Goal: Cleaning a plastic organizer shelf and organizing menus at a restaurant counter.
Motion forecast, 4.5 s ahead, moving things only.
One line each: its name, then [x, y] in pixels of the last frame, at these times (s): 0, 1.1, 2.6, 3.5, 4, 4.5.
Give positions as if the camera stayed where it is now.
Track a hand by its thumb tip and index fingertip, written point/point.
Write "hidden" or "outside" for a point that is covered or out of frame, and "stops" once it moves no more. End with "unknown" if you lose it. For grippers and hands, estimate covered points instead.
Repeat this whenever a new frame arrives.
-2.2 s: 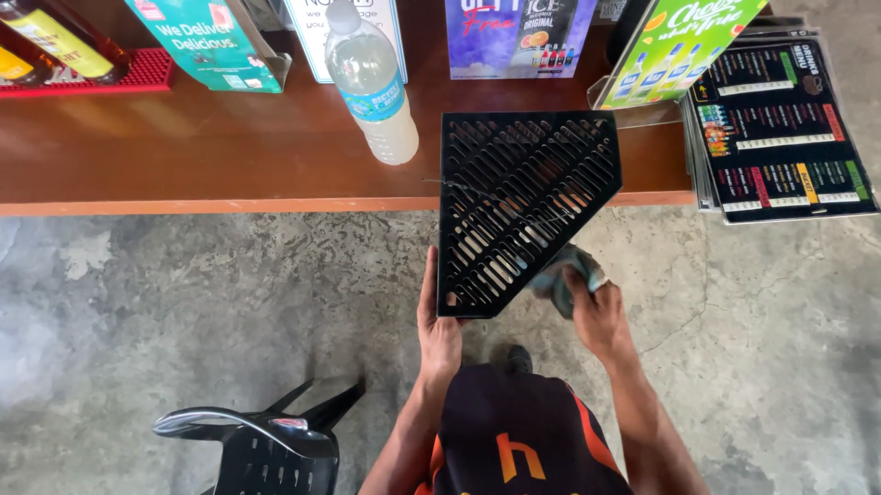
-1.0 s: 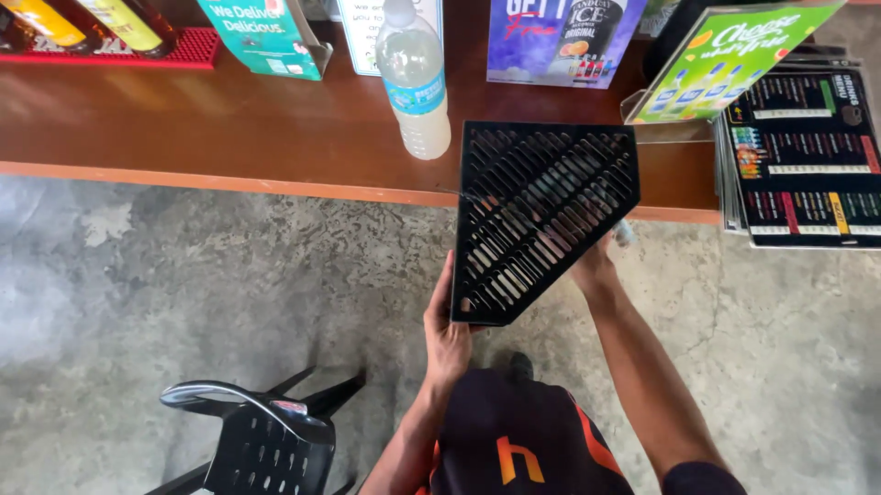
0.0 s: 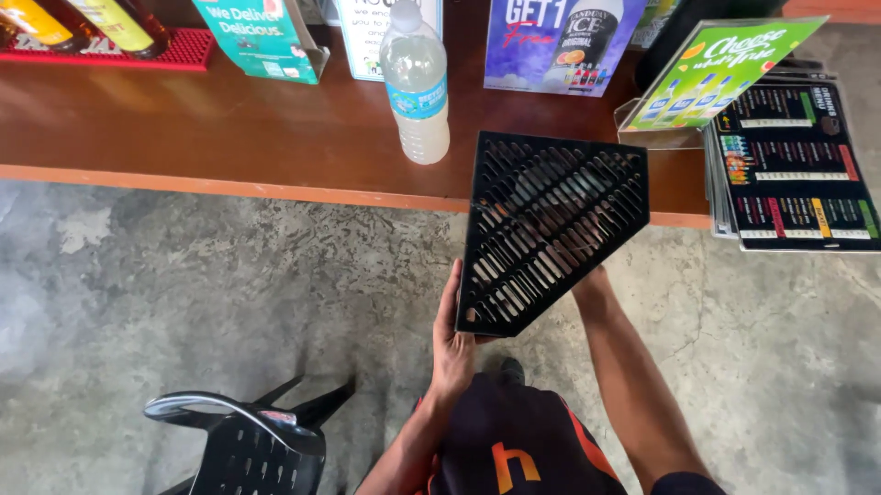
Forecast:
blue-gray cleaning rag: [553, 186] [545, 193] [540, 261] [548, 249] [576, 179] [534, 221]
left hand: [472, 303]/[454, 263] [483, 307]/[465, 268] [491, 307]/[468, 265] [486, 308]/[457, 270] stops
right hand: [512, 255]/[511, 245] [496, 299]/[498, 279] [503, 328]/[506, 310] [526, 295]/[525, 270] [548, 231]/[551, 218] [530, 263]/[527, 250]

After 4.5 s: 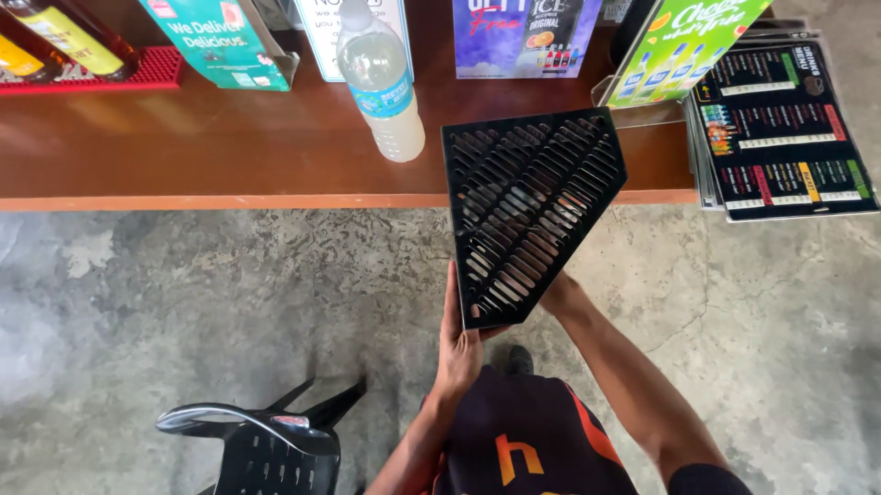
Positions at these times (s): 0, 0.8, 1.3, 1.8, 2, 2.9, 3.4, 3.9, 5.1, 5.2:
black plastic file organizer: [526, 205] [516, 206] [515, 207] [516, 206] [522, 206] [532, 220] [541, 210] [588, 203] [575, 206] [574, 205]
blue-gray cleaning rag: [520, 213] [516, 235] [493, 318] [484, 200] [488, 205] [512, 232] [598, 290] [596, 314] [605, 344] [586, 383]
left hand: [470, 305]/[448, 268] [469, 308]/[444, 269] [463, 305]/[445, 267] [468, 306]/[445, 269] [472, 309]/[451, 273] [470, 313]/[453, 278] [469, 319]/[484, 294] [498, 336]/[535, 326] [524, 269]/[534, 172] [522, 269]/[530, 169]
right hand: [520, 256]/[515, 244] [494, 308]/[481, 284] [486, 354]/[480, 332] [473, 290]/[466, 278] [474, 283]/[469, 270] [497, 310]/[500, 293] [572, 314]/[574, 296] [567, 319]/[603, 286] [594, 342]/[592, 315] [579, 349]/[591, 330]

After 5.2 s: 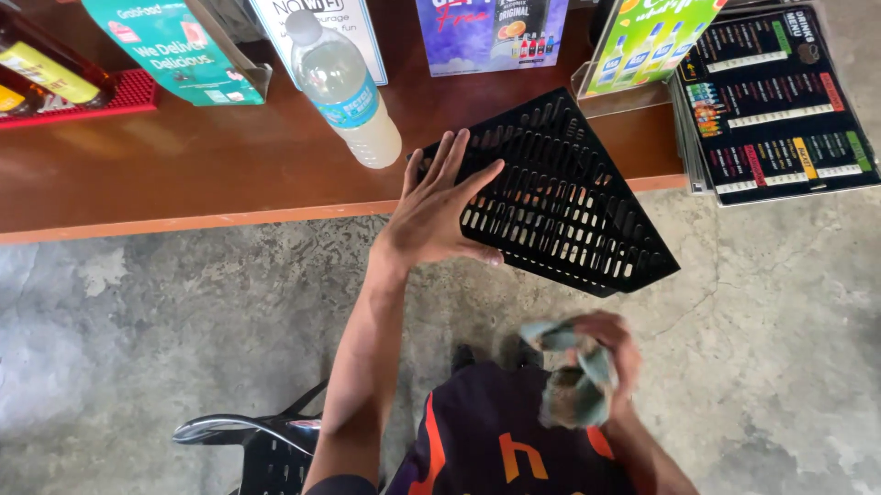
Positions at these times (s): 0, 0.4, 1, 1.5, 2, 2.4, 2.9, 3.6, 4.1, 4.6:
black plastic file organizer: [548, 194] [547, 195] [545, 193] [546, 190] [543, 192] [541, 181] stops
blue-gray cleaning rag: [571, 374] [541, 302] [484, 274] [457, 248] [451, 236] [488, 241] [516, 219] [542, 222] [555, 208] [551, 231]
left hand: [500, 263]/[501, 160] [501, 157]/[477, 117] [498, 144]/[475, 114] [496, 141]/[471, 113] [490, 140]/[471, 112] [488, 136]/[469, 107] [485, 132]/[465, 103] [479, 124]/[466, 107] stops
right hand: [564, 340]/[574, 321] [516, 310]/[522, 294] [453, 246]/[459, 215] [456, 245]/[450, 213] [441, 252]/[454, 217] [478, 212]/[483, 209] [497, 206]/[505, 195] [544, 234]/[559, 214] [539, 233]/[551, 198] [556, 233]/[563, 206]

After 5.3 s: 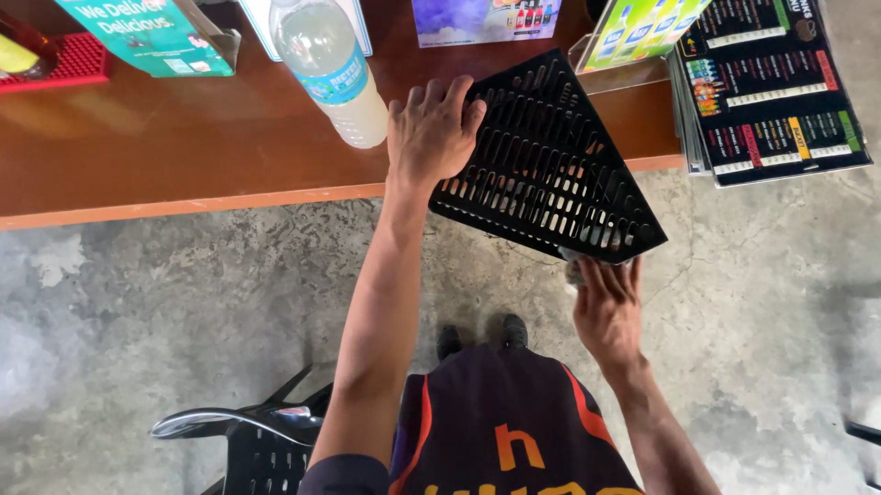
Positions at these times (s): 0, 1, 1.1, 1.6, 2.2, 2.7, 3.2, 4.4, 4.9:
blue-gray cleaning rag: [578, 264] [535, 242] [530, 251] [508, 241] [512, 232] [513, 242] [505, 209] [436, 222] [427, 218]
left hand: [478, 105]/[464, 84] [477, 103]/[462, 80] [477, 104]/[462, 80] [483, 105]/[460, 75] [484, 102]/[455, 73] stops
right hand: [585, 273]/[581, 244] [518, 268]/[536, 214] [527, 264]/[552, 212] [509, 212]/[537, 160] [519, 223]/[553, 181] [488, 200]/[517, 150] [500, 165]/[521, 131] [428, 193]/[423, 180] [416, 228]/[417, 168]

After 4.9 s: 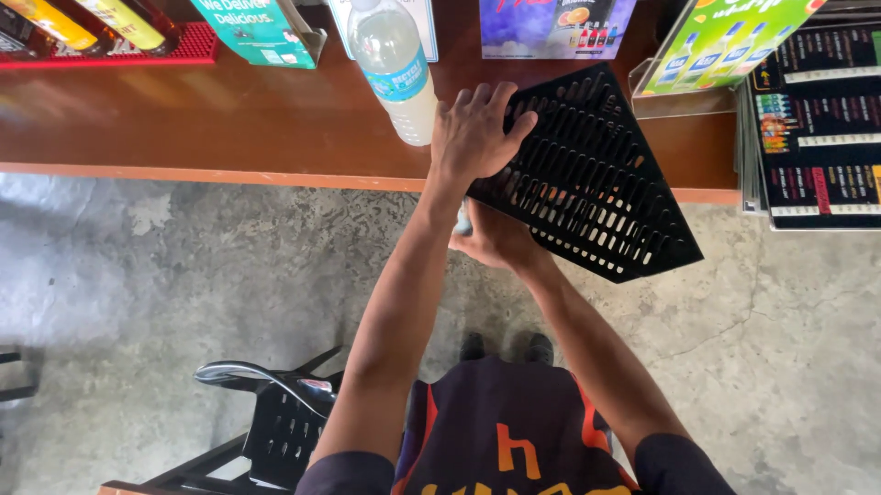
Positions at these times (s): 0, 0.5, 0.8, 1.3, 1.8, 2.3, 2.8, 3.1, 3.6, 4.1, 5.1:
blue-gray cleaning rag: [465, 220] [468, 215] [470, 223] [467, 214] [473, 223] [463, 229] [466, 206] [465, 228] [467, 212] [477, 221] [483, 244]
right hand: [453, 229]/[462, 171] [458, 228]/[467, 173] [460, 249]/[466, 180] [455, 226]/[457, 174] [455, 215]/[454, 172] [455, 245]/[464, 186] [451, 211]/[452, 161] [453, 236]/[460, 186] [462, 210]/[462, 173] [461, 208]/[463, 161] [500, 277]/[492, 252]

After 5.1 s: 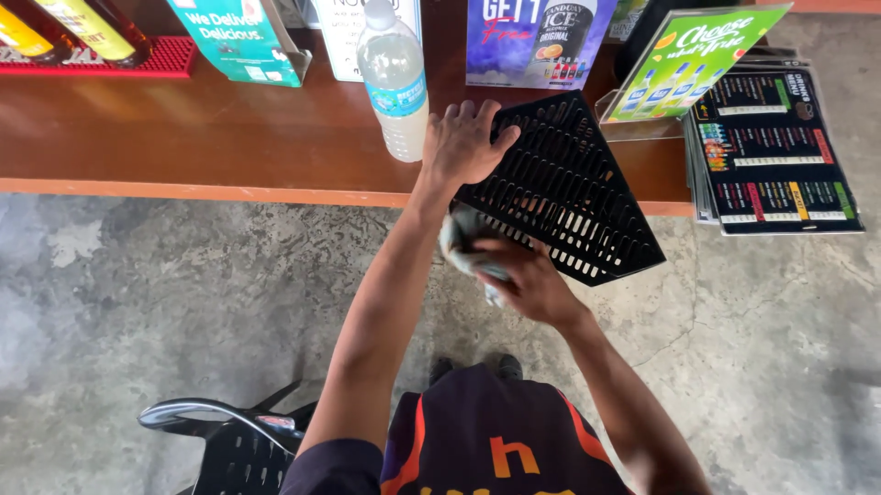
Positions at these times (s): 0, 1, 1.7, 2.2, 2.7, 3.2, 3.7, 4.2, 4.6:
black plastic file organizer: [553, 190] [556, 183] [562, 183] [623, 225] [584, 218] [593, 223] [538, 104] [557, 94] [575, 89]
blue-gray cleaning rag: [471, 250] [528, 209] [638, 341] [846, 288] [687, 187] [581, 302] [561, 313] [555, 323] [552, 332]
left hand: [516, 129]/[492, 105] [516, 133]/[492, 109] [547, 232]/[544, 164] [539, 206]/[565, 174] [526, 201]/[519, 192] [545, 206]/[540, 200] [511, 107]/[504, 70] [533, 95]/[513, 57] [536, 103]/[504, 60]
right hand: [487, 281]/[480, 257] [514, 264]/[525, 210] [670, 330]/[655, 324] outside [730, 209]/[679, 151] [598, 281]/[586, 283] [573, 306]/[563, 321] [568, 316]/[561, 335] [562, 328]/[561, 346]

